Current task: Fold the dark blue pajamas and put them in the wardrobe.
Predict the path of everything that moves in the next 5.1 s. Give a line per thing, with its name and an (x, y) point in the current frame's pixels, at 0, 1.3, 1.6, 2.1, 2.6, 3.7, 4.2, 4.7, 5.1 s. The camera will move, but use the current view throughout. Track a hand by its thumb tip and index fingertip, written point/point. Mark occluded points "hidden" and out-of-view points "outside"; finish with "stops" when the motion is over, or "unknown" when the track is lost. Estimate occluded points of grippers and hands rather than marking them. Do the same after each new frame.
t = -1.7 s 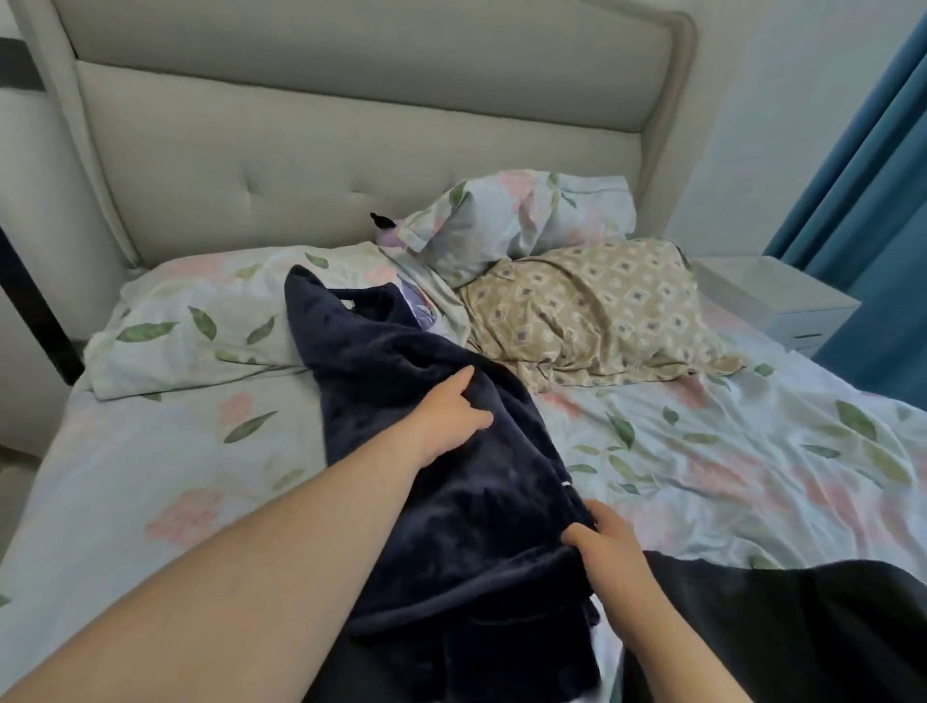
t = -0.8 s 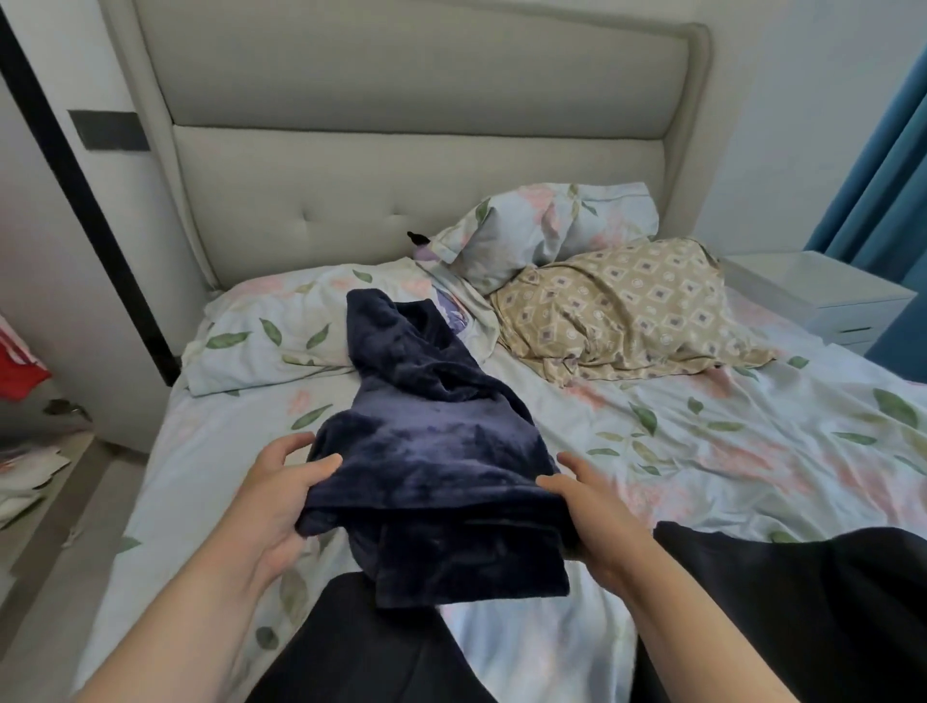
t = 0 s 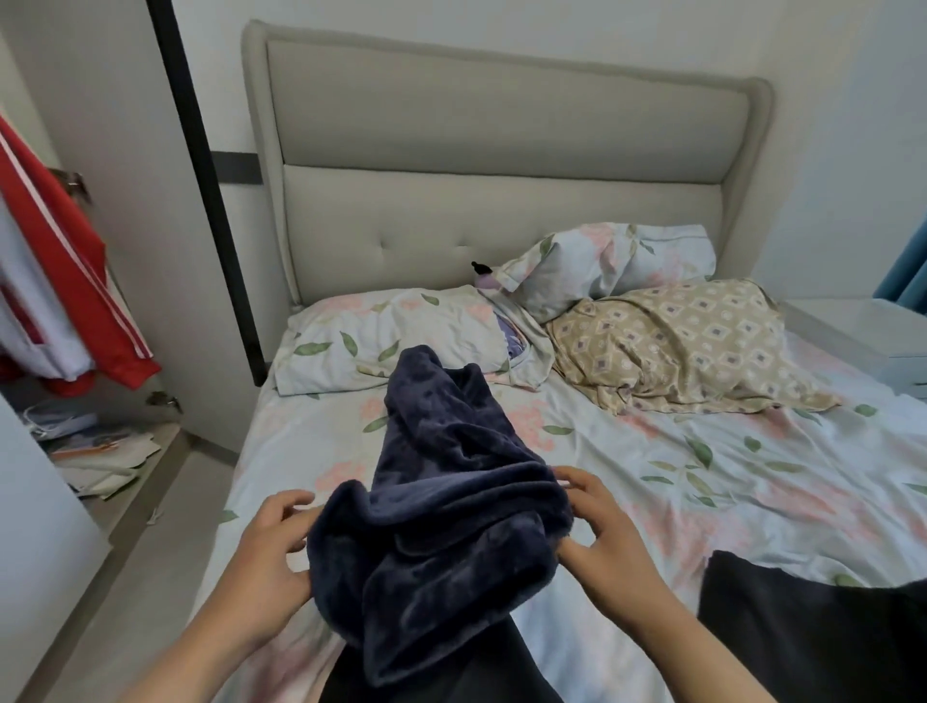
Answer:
dark blue fleece pajamas: (442, 515) (447, 476) (443, 479) (443, 467) (447, 479) (443, 489) stops
left hand: (341, 564)/(361, 513) (368, 414)/(368, 399) (370, 409)/(383, 425) (407, 485)/(408, 477) (383, 471)/(349, 432) (437, 457)/(427, 426) (436, 456)/(425, 428) (413, 498)/(377, 470) (399, 444)/(396, 464)
right hand: (532, 529)/(528, 508) (524, 403)/(506, 421) (528, 396)/(497, 418) (483, 499)/(482, 478) (523, 464)/(554, 434) (461, 456)/(473, 423) (456, 454)/(471, 426) (484, 472)/(516, 481) (485, 474)/(492, 496)

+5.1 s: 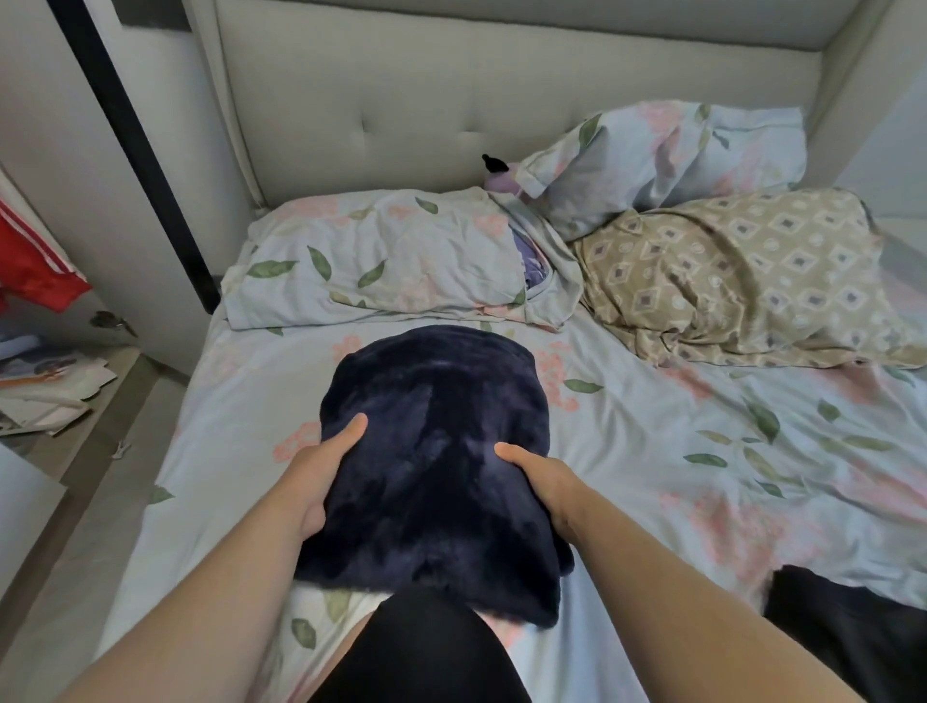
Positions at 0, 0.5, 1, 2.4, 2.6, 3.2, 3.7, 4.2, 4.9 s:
dark blue fleece pajamas: (437, 467) (432, 468) (242, 512) hidden hidden outside hidden hidden hidden
left hand: (375, 416)/(373, 435) (375, 425)/(362, 422) (19, 440)/(25, 398) unknown
right hand: (491, 452)/(497, 472) (490, 443)/(486, 463) (380, 408)/(348, 429) unknown

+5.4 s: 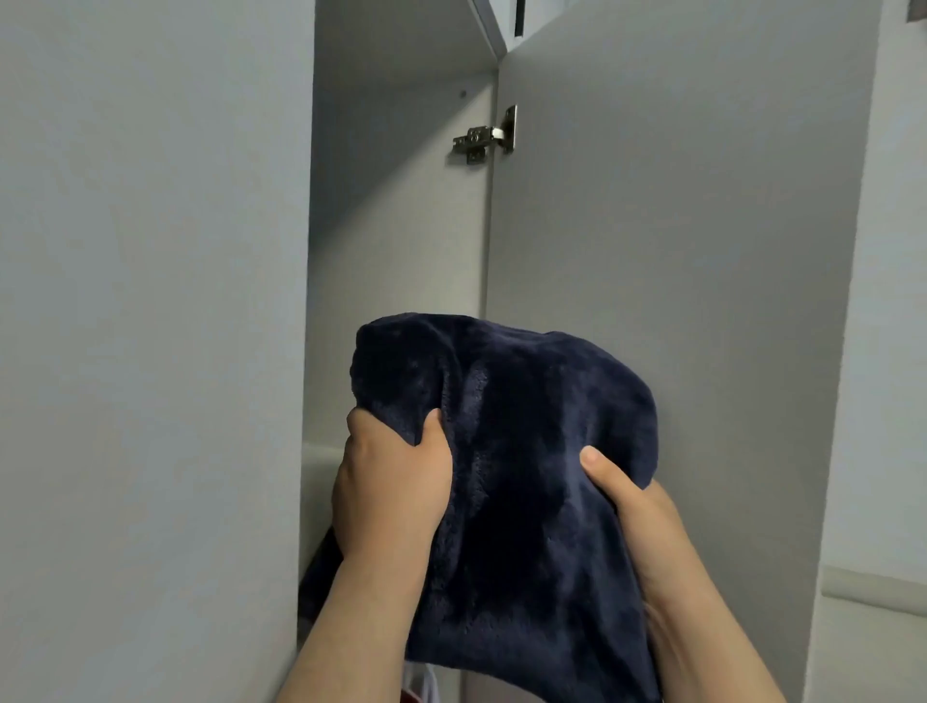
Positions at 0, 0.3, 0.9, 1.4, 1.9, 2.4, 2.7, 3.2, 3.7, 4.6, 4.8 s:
dark blue fleece pajamas: (504, 500) (519, 423) (460, 385) (427, 403) (434, 423) (423, 435) (379, 446) (319, 416) (285, 408) (311, 440) (311, 440)
left hand: (433, 401)/(395, 420) (390, 373)/(340, 380) (371, 454)/(313, 412) (362, 452)/(328, 428) (361, 459)/(327, 448) (354, 461)/(258, 456) (304, 446)/(228, 446) (248, 434)/(179, 439) (218, 430)/(156, 433) (289, 499)/(237, 482) (314, 516)/(305, 515)
right hand: (578, 449)/(566, 444) (510, 418)/(503, 412) (378, 426)/(357, 439) (343, 372)/(324, 357) (340, 424)/(325, 428) (380, 437)/(385, 418) (350, 430)/(360, 419) (298, 423)/(321, 410) (269, 424)/(294, 411) (335, 465)/(335, 451) (359, 468)/(359, 461)

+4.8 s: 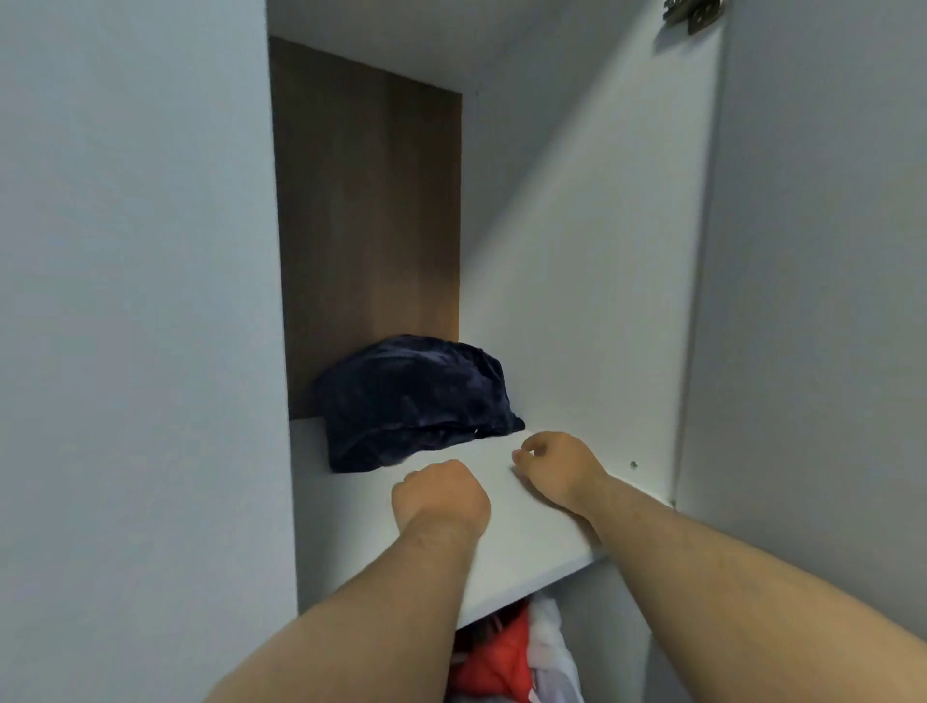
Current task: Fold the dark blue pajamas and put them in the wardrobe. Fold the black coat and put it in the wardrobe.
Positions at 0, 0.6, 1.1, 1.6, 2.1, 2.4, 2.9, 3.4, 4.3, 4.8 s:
left hand: (452, 492)/(452, 488) (523, 615)/(514, 585) outside unknown
right hand: (516, 452)/(523, 444) (661, 659)/(661, 619) outside unknown

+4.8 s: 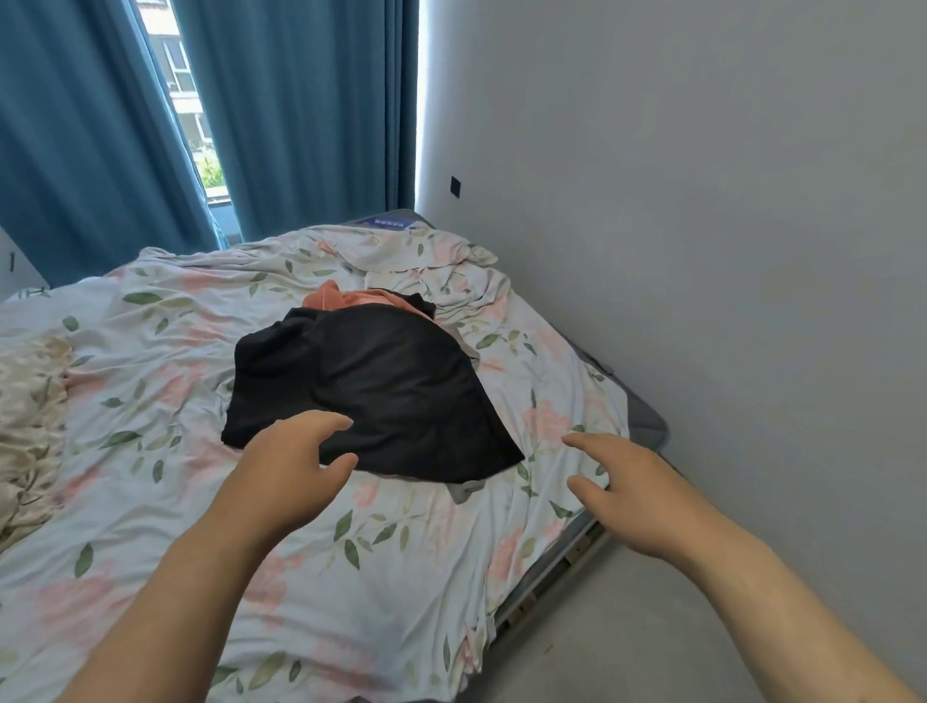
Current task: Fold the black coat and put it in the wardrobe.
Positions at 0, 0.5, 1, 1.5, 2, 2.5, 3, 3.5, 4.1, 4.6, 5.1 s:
black coat with teddy bear print: (369, 391) (369, 391) (369, 391) (388, 398) (388, 391) (364, 379) (364, 390) (382, 413) (390, 417) (323, 455) (139, 555)
left hand: (351, 451)/(348, 415) (448, 400)/(440, 377) (487, 404)/(476, 398) (485, 459)/(481, 458) (467, 405)/(464, 410) (432, 373)/(418, 341) (387, 411)/(398, 380) (427, 455)/(386, 457) (359, 443)/(359, 448) (180, 542)/(121, 516) unknown
right hand: (568, 473)/(560, 426) (578, 407)/(568, 378) (556, 383)/(545, 362) (501, 428)/(497, 425) (500, 412)/(492, 408) (490, 433)/(481, 425) (501, 371)/(491, 368) (507, 368)/(486, 370) (529, 318)/(516, 314) (468, 194)/(458, 193) (235, 142)/(219, 158)

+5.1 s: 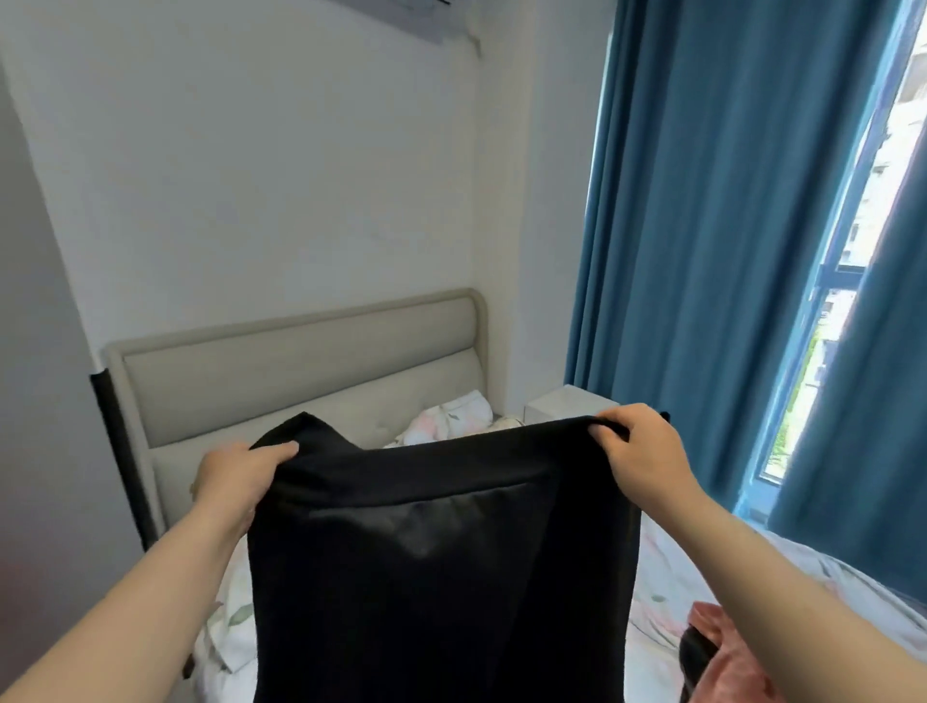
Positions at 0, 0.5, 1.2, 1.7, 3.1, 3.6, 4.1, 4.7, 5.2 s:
black coat with teddy bear print: (442, 573) (369, 450) (349, 376) (366, 503) (377, 582) (399, 571) (408, 564) (390, 580) (379, 565)
left hand: (300, 444)/(285, 454) (246, 373)/(246, 368) (267, 330)/(263, 317) (278, 557)/(279, 541) (428, 580)/(418, 556) (437, 586)/(422, 563) (456, 599)/(449, 564) (435, 583)/(420, 561) (387, 568)/(391, 566)
right hand: (594, 422)/(583, 424) (458, 343)/(455, 346) (437, 306)/(436, 302) (459, 533)/(458, 528) (486, 562)/(505, 550) (550, 549)/(547, 540) (526, 584)/(518, 557) (539, 582)/(532, 570) (405, 567)/(407, 548)

